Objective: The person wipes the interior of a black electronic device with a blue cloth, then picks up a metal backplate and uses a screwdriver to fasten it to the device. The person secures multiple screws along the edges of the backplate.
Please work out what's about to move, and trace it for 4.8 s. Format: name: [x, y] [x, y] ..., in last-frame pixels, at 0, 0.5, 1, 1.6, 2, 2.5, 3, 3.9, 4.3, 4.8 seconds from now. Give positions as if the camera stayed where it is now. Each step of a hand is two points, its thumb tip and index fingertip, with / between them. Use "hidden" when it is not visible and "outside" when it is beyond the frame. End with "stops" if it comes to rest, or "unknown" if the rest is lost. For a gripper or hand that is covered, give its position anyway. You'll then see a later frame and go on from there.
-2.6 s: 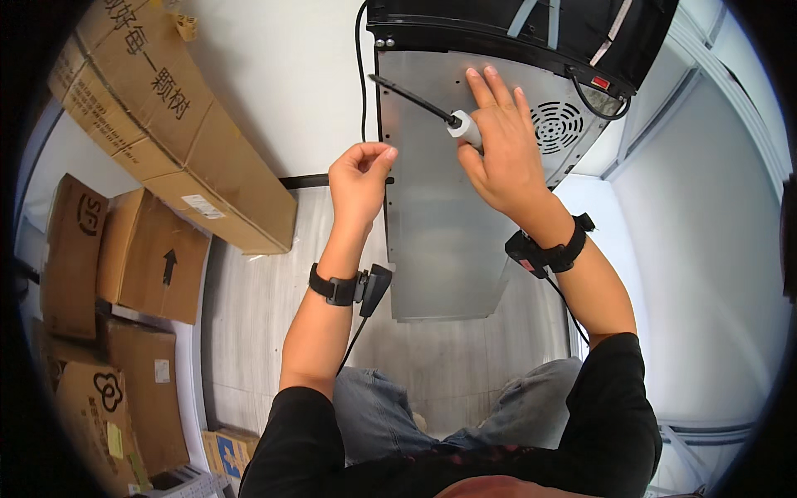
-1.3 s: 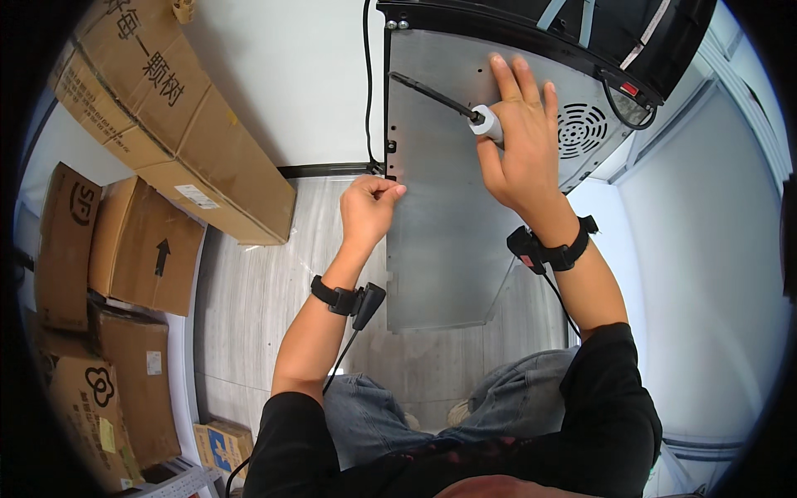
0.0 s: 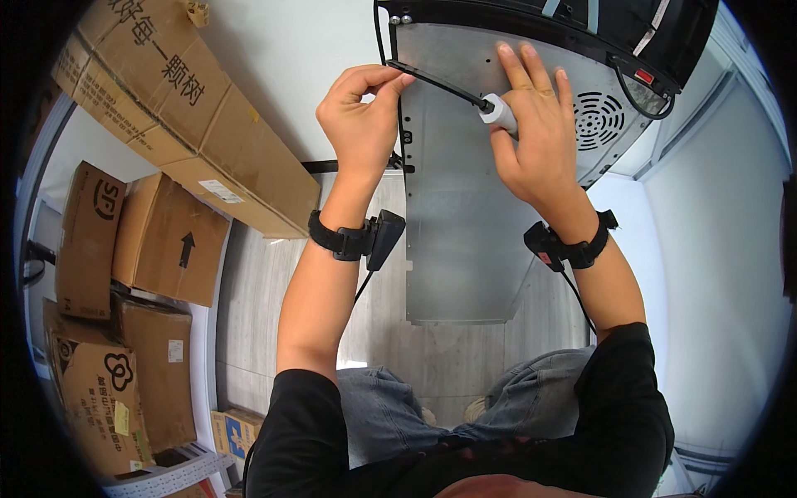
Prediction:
gray and white screwdriver: [492, 108] [495, 110] [491, 110] [496, 123] [578, 197] [642, 215] [639, 204] [642, 201] [642, 199] [644, 195]
small screw: hidden [387, 66] [380, 69] [466, 90] [515, 108] [622, 136] [631, 125] [634, 128] [634, 127] [641, 126]
left hand: [396, 77]/[397, 76] [409, 71]/[398, 65] [411, 65]/[386, 58] [411, 72]/[389, 77] [403, 96]/[374, 92] [616, 143]/[623, 157] [623, 132]/[630, 138] stops
right hand: [510, 122]/[510, 111] [513, 123]/[511, 112] [512, 121]/[509, 111] [512, 134]/[514, 119] [583, 236]/[594, 197] [641, 262]/[658, 238] [638, 249]/[654, 228] [643, 245]/[659, 226] [647, 239]/[668, 225] [647, 245]/[675, 237]

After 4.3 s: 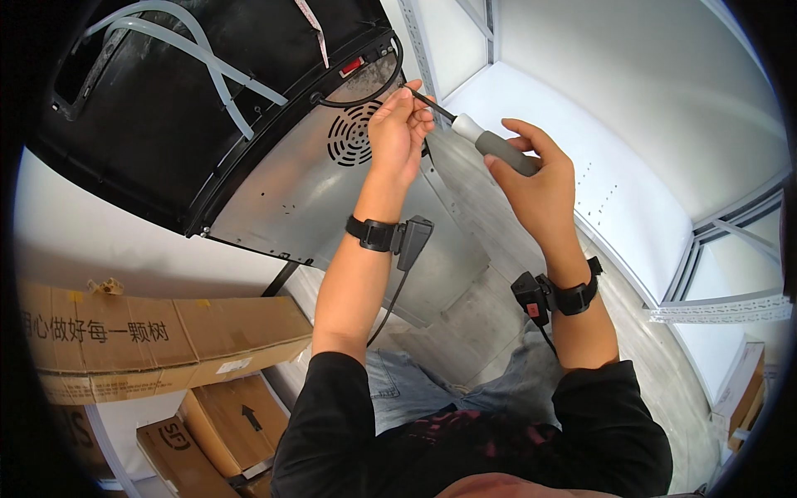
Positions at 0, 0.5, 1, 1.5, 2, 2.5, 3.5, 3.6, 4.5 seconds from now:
left hand: [406, 91]/[422, 84] [406, 88]/[423, 89] [417, 98]/[432, 93] [424, 97]/[440, 97] [424, 97]/[438, 92] [422, 92]/[426, 83] [429, 91]/[428, 81] [428, 91]/[428, 81] [402, 79]/[421, 73]
right hand: [491, 161]/[504, 126] [490, 171]/[510, 139] [493, 162]/[518, 137] [501, 156]/[528, 134] [495, 165]/[532, 136] [489, 165]/[513, 140] [518, 164]/[517, 161] [512, 164]/[513, 161] [507, 154]/[508, 152]

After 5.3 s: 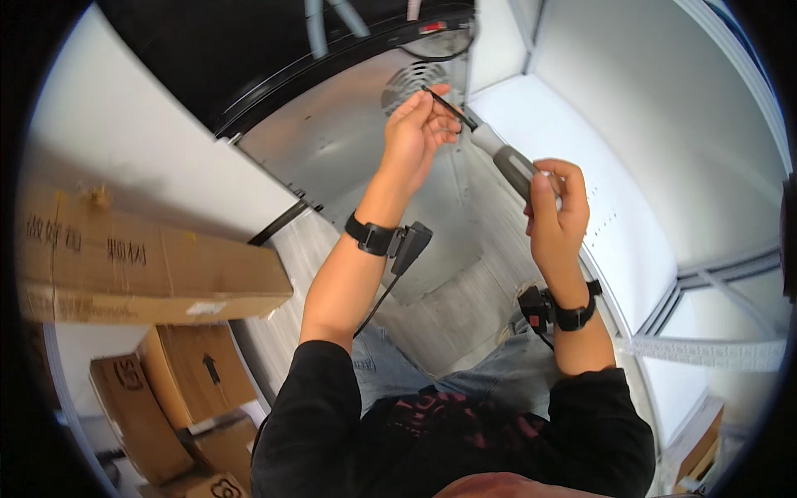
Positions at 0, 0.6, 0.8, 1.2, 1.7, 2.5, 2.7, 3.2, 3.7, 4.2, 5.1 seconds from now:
gray and white screwdriver: [484, 138] [324, 220] [318, 217] [319, 215] [306, 220] [318, 219] [308, 226] [309, 222] [328, 230] [529, 178] [615, 233]
left hand: [426, 93]/[449, 90] [277, 170]/[296, 146] [275, 167]/[295, 145] [276, 167]/[295, 146] [279, 166]/[294, 163] [278, 168]/[296, 155] [278, 171]/[290, 158] [281, 165]/[293, 148] [288, 173]/[295, 157] [477, 158]/[478, 158] [592, 200]/[590, 195]
right hand: [535, 176]/[536, 169] [345, 291]/[358, 257] [335, 285]/[351, 253] [335, 280]/[360, 249] [329, 297]/[325, 264] [335, 280]/[360, 251] [321, 299]/[347, 269] [330, 280]/[348, 297] [357, 281]/[358, 285] [555, 200]/[557, 194] [620, 245]/[616, 241]

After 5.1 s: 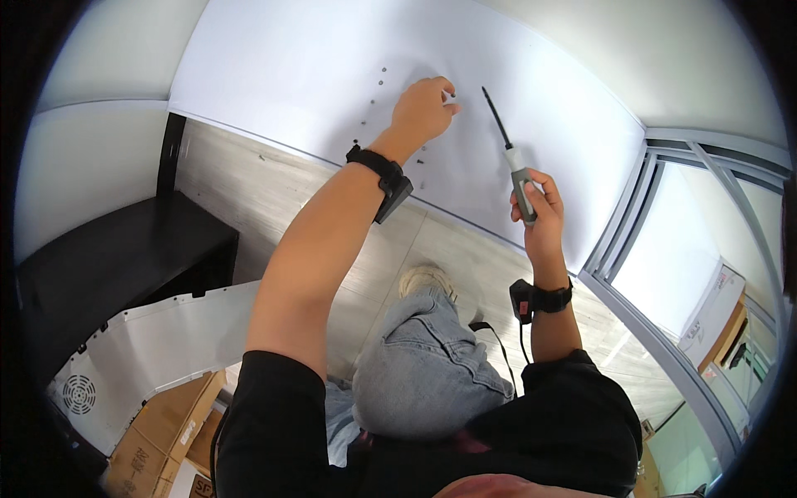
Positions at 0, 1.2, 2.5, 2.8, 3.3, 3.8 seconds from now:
gray and white screwdriver: [514, 158] [241, 334] [190, 354] [185, 346] [180, 361] [179, 360]
small screw: [446, 97] [211, 250] [132, 243] [134, 237] [121, 304] [120, 296]
left hand: [453, 105]/[447, 95] [183, 307]/[186, 305] [127, 287]/[131, 283] [132, 284]/[135, 278] [140, 306]/[140, 291] [137, 319]/[139, 298]
right hand: [530, 184]/[522, 171] [280, 350]/[254, 328] [241, 405]/[218, 410] [235, 400]/[212, 408] [233, 413]/[206, 419] [234, 408]/[213, 404]

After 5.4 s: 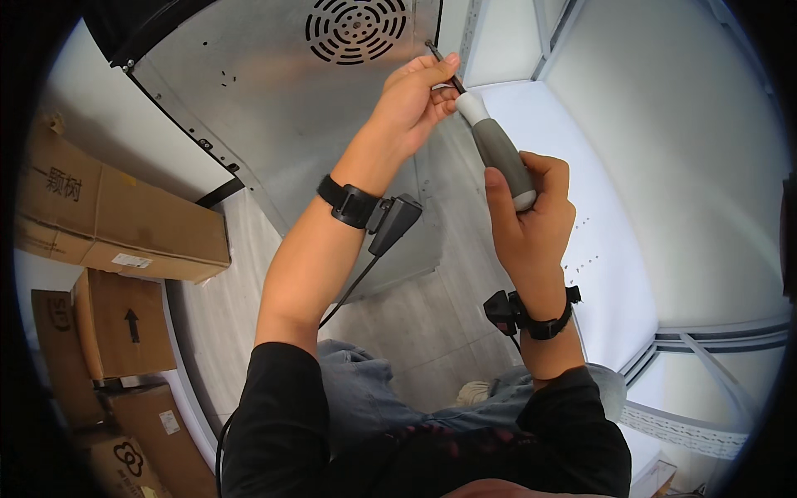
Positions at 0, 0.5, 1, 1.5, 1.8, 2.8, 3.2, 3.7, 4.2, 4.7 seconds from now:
gray and white screwdriver: [472, 108] [468, 110] [492, 115] [612, 178] [623, 242] [582, 262] [557, 242] [527, 225] [512, 195] [457, 158]
small screw: hidden hidden hidden hidden hidden [571, 216] [524, 197] [474, 191] [444, 161] [416, 89]
left hand: [452, 57]/[454, 66] [433, 62]/[447, 50] [445, 72]/[454, 64] [579, 145]/[579, 145] [599, 220]/[598, 217] [571, 214]/[572, 217] [519, 196]/[526, 197] [467, 188]/[475, 189] [437, 159]/[446, 160] [405, 88]/[416, 93]
right hand: [485, 174]/[522, 158] [488, 173]/[514, 171] [527, 169]/[545, 156] [628, 208]/[635, 205] [630, 257]/[627, 258] [586, 277]/[585, 275] [565, 260]/[564, 253] [542, 240]/[539, 231] [539, 219]/[542, 200] [471, 208]/[486, 177]

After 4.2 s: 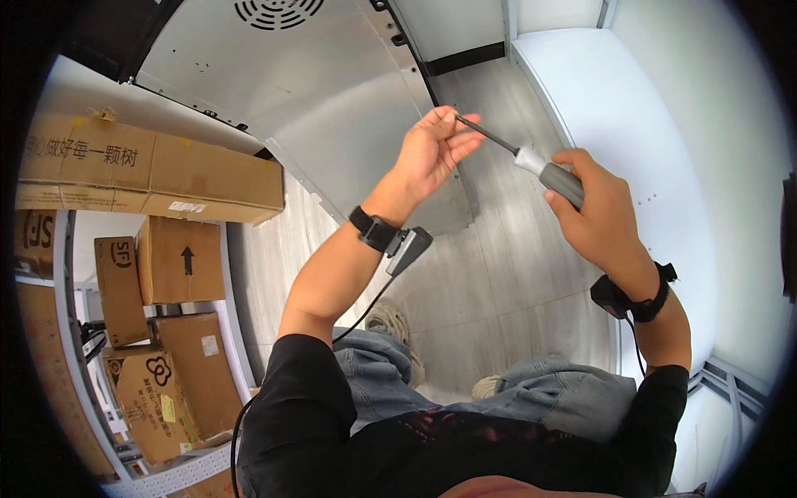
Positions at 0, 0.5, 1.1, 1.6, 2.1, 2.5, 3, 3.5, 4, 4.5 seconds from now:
gray and white screwdriver: [529, 159] [446, 110] [434, 96] [435, 94] [431, 96] [434, 95] [433, 94] [422, 90] [425, 91] [427, 86]
small screw: [456, 116] [394, 40] [394, 30] [396, 29] [384, 33] [386, 31] [383, 34] stops
left hand: [449, 114]/[457, 115] [399, 40]/[412, 43] [400, 34]/[414, 35] [404, 35]/[418, 34] [411, 44]/[428, 37] [412, 42]/[433, 39] [421, 46]/[432, 48] [414, 44]/[430, 53] [414, 48]/[430, 47] [415, 40]/[430, 42]
right hand: [556, 193]/[563, 168] [448, 168]/[469, 132] [425, 148]/[455, 122] [428, 147]/[455, 124] [414, 150]/[453, 129] [425, 150]/[455, 132] [418, 150]/[459, 136] [425, 139]/[431, 158] [441, 119]/[422, 146] [446, 114]/[431, 140]

